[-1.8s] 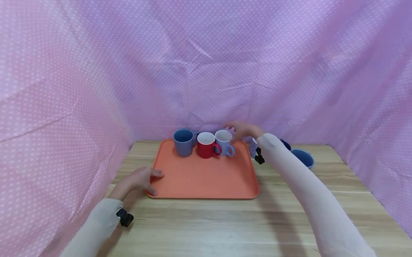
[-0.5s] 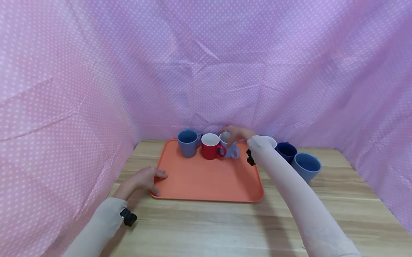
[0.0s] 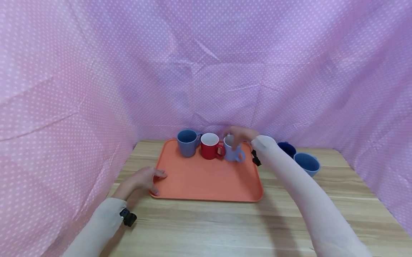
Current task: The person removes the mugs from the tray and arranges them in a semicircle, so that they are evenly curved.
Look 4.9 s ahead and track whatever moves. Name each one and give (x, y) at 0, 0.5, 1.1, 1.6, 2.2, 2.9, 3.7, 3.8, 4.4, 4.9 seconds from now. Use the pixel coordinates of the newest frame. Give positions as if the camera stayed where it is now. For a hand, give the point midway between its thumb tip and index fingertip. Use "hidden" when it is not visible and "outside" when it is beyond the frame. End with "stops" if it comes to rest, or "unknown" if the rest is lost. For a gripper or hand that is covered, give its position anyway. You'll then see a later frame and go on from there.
light blue mug with white interior: (232, 148) (239, 158) (253, 165) (274, 177) (295, 188) (304, 195) (292, 190) (292, 190) (291, 193) (292, 196)
right hand: (227, 145) (236, 155) (251, 163) (269, 172) (291, 182) (301, 189) (299, 190) (299, 190) (299, 193) (296, 189)

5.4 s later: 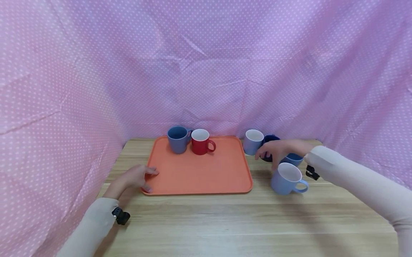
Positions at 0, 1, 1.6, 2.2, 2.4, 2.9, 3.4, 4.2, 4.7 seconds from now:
red mug with white interior: (201, 142) (201, 142) (200, 142) (200, 142) (200, 143) (204, 147) (209, 151) (224, 157) (237, 165)
right hand: (264, 167) (204, 138) (197, 136) (194, 139) (194, 140) (197, 143) (202, 148) (219, 155) (233, 164)

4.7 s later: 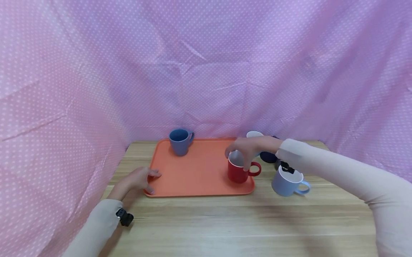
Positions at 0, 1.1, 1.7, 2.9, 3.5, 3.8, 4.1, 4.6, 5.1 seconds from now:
red mug with white interior: (239, 167) (266, 184) (270, 189) (272, 192) stops
right hand: (235, 166) (263, 182) (267, 187) (271, 191) (274, 192) stops

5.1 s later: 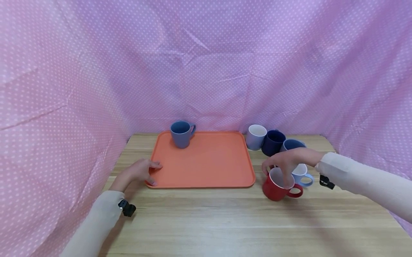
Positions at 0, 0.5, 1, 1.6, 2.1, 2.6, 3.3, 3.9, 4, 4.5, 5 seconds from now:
tapered gray-blue mug: (181, 134) (181, 134) (181, 134) (181, 134) (181, 134) (181, 134) (181, 134) (180, 135) (181, 135) (183, 135) (187, 141)
right hand: (276, 185) (267, 179) (234, 156) (201, 136) (187, 128) (183, 129) (177, 129) (174, 131) (174, 131) (176, 133) (180, 139)

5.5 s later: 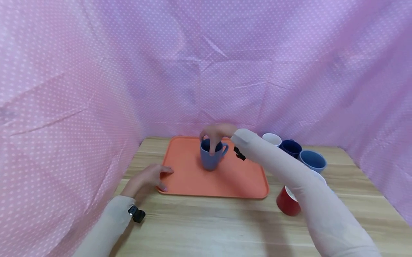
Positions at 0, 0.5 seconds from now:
tapered gray-blue mug: (211, 154) (225, 162)
right hand: (204, 150) (218, 158)

